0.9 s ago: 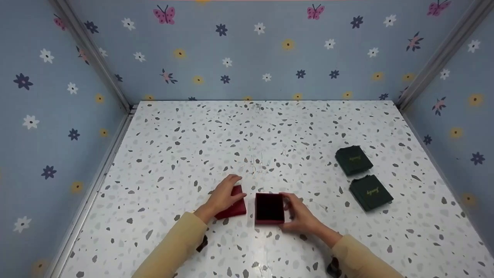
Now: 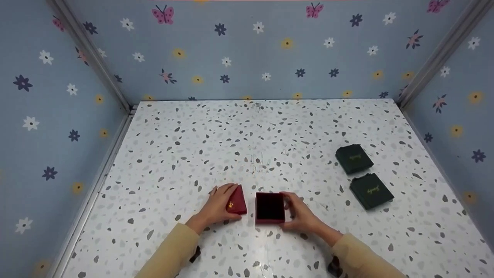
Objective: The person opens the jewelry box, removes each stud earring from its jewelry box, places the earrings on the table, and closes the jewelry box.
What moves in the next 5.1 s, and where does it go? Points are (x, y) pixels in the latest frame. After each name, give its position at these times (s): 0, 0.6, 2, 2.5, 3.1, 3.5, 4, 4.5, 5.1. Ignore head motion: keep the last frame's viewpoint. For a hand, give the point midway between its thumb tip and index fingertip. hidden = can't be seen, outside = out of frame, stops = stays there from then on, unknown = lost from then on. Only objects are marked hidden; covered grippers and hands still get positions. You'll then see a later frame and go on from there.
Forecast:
red jewelry box lid with gold lettering: (232, 202) (233, 202) (260, 205) (269, 206) (273, 208) stops
left hand: (234, 196) (234, 196) (261, 199) (270, 201) (274, 201) (273, 202) (274, 203) stops

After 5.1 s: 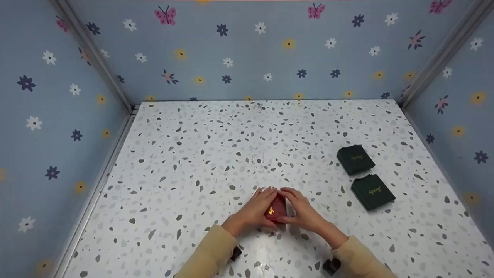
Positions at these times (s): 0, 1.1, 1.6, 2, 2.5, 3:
red jewelry box lid with gold lettering: (274, 208) (270, 207) (280, 199) (293, 185) (304, 172) (308, 163)
red jewelry box base with black lining: hidden (270, 217) (278, 209) (291, 194) (301, 180) (305, 171)
left hand: (271, 204) (245, 181) (237, 174) (235, 173) (233, 165) (236, 155)
right hand: (271, 201) (266, 206) (276, 198) (289, 185) (300, 171) (306, 162)

